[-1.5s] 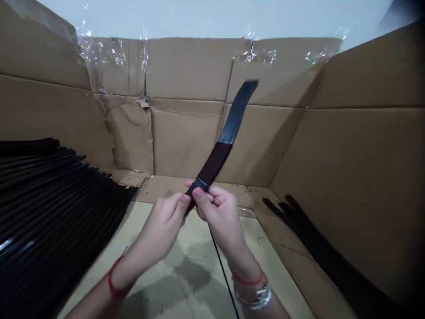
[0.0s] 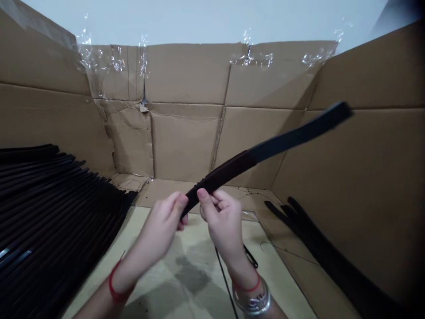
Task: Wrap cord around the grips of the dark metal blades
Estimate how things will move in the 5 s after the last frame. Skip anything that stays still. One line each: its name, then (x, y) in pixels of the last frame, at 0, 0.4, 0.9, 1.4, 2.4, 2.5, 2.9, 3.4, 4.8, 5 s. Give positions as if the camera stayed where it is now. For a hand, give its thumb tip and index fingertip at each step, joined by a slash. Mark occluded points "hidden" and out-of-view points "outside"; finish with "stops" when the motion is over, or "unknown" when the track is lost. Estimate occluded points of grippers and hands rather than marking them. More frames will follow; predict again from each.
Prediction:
curved dark metal blade with cord-wrapped grip: (222, 175) (221, 174) (191, 183) (183, 201) (184, 202) (183, 202) (187, 200) (198, 170) (210, 174) (209, 174)
thin dark cord: (221, 268) (220, 266) (217, 280) (219, 310) (206, 292) (206, 296) (203, 280) (213, 221) (223, 234) (223, 234)
left hand: (186, 193)/(186, 216) (194, 198)/(187, 217) (185, 191)/(184, 210) (183, 211)/(189, 214) (183, 212)/(188, 217) (183, 213)/(189, 219) (180, 206)/(181, 224) (184, 191)/(188, 216) (196, 195)/(202, 216) (198, 203)/(199, 210)
right hand: (197, 187)/(199, 200) (194, 191)/(190, 192) (183, 185)/(185, 197) (178, 205)/(179, 203) (179, 207)/(180, 206) (180, 207)/(181, 206) (179, 207)/(179, 207) (193, 185)/(188, 192) (193, 190)/(189, 196) (196, 190)/(189, 199)

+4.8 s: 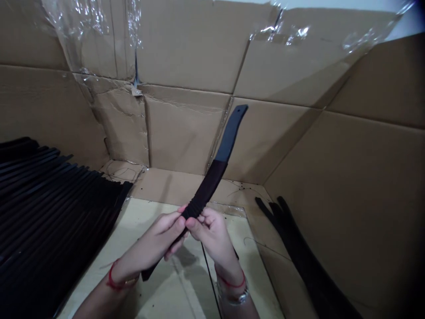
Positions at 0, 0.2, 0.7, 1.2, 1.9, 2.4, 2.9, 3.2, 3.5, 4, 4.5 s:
curved dark metal blade with cord-wrapped grip: (204, 191) (203, 191) (211, 188) (213, 195) (195, 206) (190, 222) (193, 217) (191, 216) (185, 220) (193, 217) (196, 221)
thin dark cord: (208, 268) (207, 270) (213, 270) (211, 269) (207, 277) (206, 299) (206, 304) (206, 309) (207, 309) (202, 299) (204, 305)
left hand: (187, 214)/(191, 231) (188, 225)/(189, 224) (185, 209)/(187, 226) (189, 223)/(195, 228) (184, 228)/(181, 246) (183, 238)/(185, 253) (179, 234)/(180, 253) (180, 236)/(179, 250) (180, 237)/(178, 252) (183, 243)/(181, 251) (179, 238)/(180, 255)
right hand: (183, 216)/(179, 214) (186, 219)/(179, 218) (189, 207)/(188, 215) (187, 222)/(180, 216) (187, 230)/(182, 233) (184, 233)/(185, 245) (180, 237)/(178, 240) (181, 235)/(183, 246) (182, 234)/(183, 243) (182, 237)/(177, 239) (181, 241)/(181, 250)

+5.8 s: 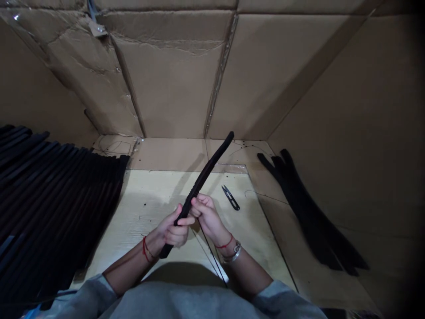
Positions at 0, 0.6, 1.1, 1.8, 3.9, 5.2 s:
curved dark metal blade with cord-wrapped grip: (197, 187) (194, 188) (193, 188) (198, 185) (149, 171) (203, 157)
thin dark cord: (211, 250) (214, 248) (211, 252) (214, 248) (201, 169) (216, 230)
left hand: (182, 203)/(179, 222) (184, 201)/(184, 221) (180, 198)/(177, 224) (183, 200)/(181, 220) (152, 179)/(158, 195) (191, 174)/(196, 193)
right hand: (191, 196)/(197, 206) (184, 206)/(185, 211) (183, 204)/(188, 215) (192, 195)/(188, 201) (235, 162)/(235, 161) (192, 173)/(191, 181)

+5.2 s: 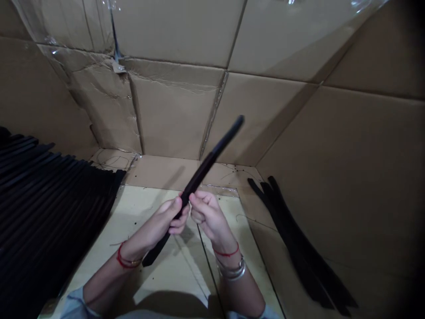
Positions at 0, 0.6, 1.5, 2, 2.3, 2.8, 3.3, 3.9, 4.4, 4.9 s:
curved dark metal blade with cord-wrapped grip: (197, 180) (197, 177) (199, 174) (194, 173) (203, 176) (197, 172) (206, 174) (197, 173) (204, 173) (207, 173)
thin dark cord: (205, 253) (206, 256) (214, 252) (210, 257) (207, 260) (208, 263) (215, 270) (215, 277) (215, 266) (217, 264)
left hand: (185, 194)/(189, 214) (187, 196)/(188, 214) (185, 193)/(186, 215) (181, 193)/(182, 214) (184, 193)/(185, 212) (184, 196)/(183, 214) (186, 198)/(185, 215) (182, 198)/(185, 218) (189, 200)/(188, 216) (187, 203)/(190, 219)

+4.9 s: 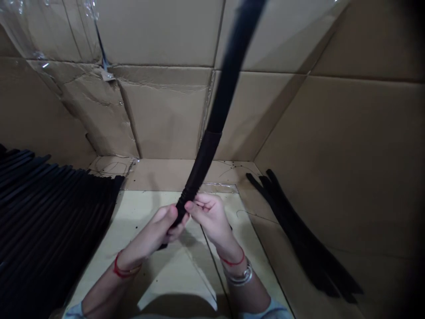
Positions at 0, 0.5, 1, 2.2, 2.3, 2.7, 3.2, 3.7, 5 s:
curved dark metal blade with cord-wrapped grip: (200, 170) (196, 166) (219, 178) (208, 178) (209, 170) (199, 169) (205, 177) (205, 171) (201, 175)
thin dark cord: (212, 259) (204, 253) (218, 258) (206, 255) (213, 260) (213, 259) (210, 260) (213, 260) (219, 267)
left hand: (182, 202)/(187, 218) (188, 205)/(186, 212) (197, 221)/(202, 236) (181, 201)/(189, 227) (182, 198)/(186, 219) (181, 197)/(185, 221) (177, 199)/(185, 224) (180, 200)/(181, 218) (186, 212)/(188, 227)
right hand: (180, 199)/(178, 201) (184, 194)/(181, 194) (211, 193)/(206, 197) (192, 198)/(181, 195) (190, 195)/(184, 195) (188, 195)/(186, 202) (185, 201)/(183, 204) (190, 195)/(180, 192) (191, 199)/(185, 199)

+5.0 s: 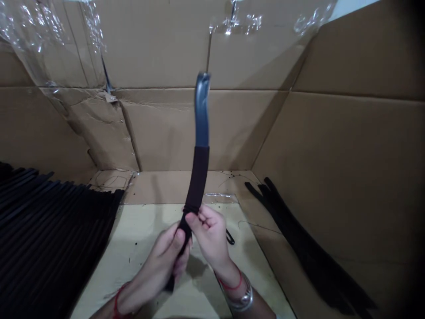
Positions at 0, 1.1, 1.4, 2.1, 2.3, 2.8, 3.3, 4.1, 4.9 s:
curved dark metal blade with cord-wrapped grip: (197, 187) (213, 183) (206, 186) (204, 182) (197, 182) (214, 188) (186, 182) (202, 180) (205, 181)
thin dark cord: (216, 279) (216, 283) (214, 283) (220, 278) (210, 271) (216, 282) (206, 270) (217, 295) (216, 290)
left hand: (183, 224)/(187, 240) (183, 223)/(187, 239) (180, 224)/(188, 246) (184, 223)/(186, 242) (178, 218)/(186, 249) (175, 223)/(185, 246) (176, 212)/(181, 236) (171, 217)/(185, 234) (176, 216)/(184, 245)
right hand: (188, 211)/(183, 211) (185, 219)/(181, 209) (181, 223)/(178, 221) (184, 214)/(184, 220) (186, 226)/(176, 223) (181, 229)/(177, 224) (181, 215)/(178, 220) (178, 223)/(173, 224) (181, 223)/(178, 233)

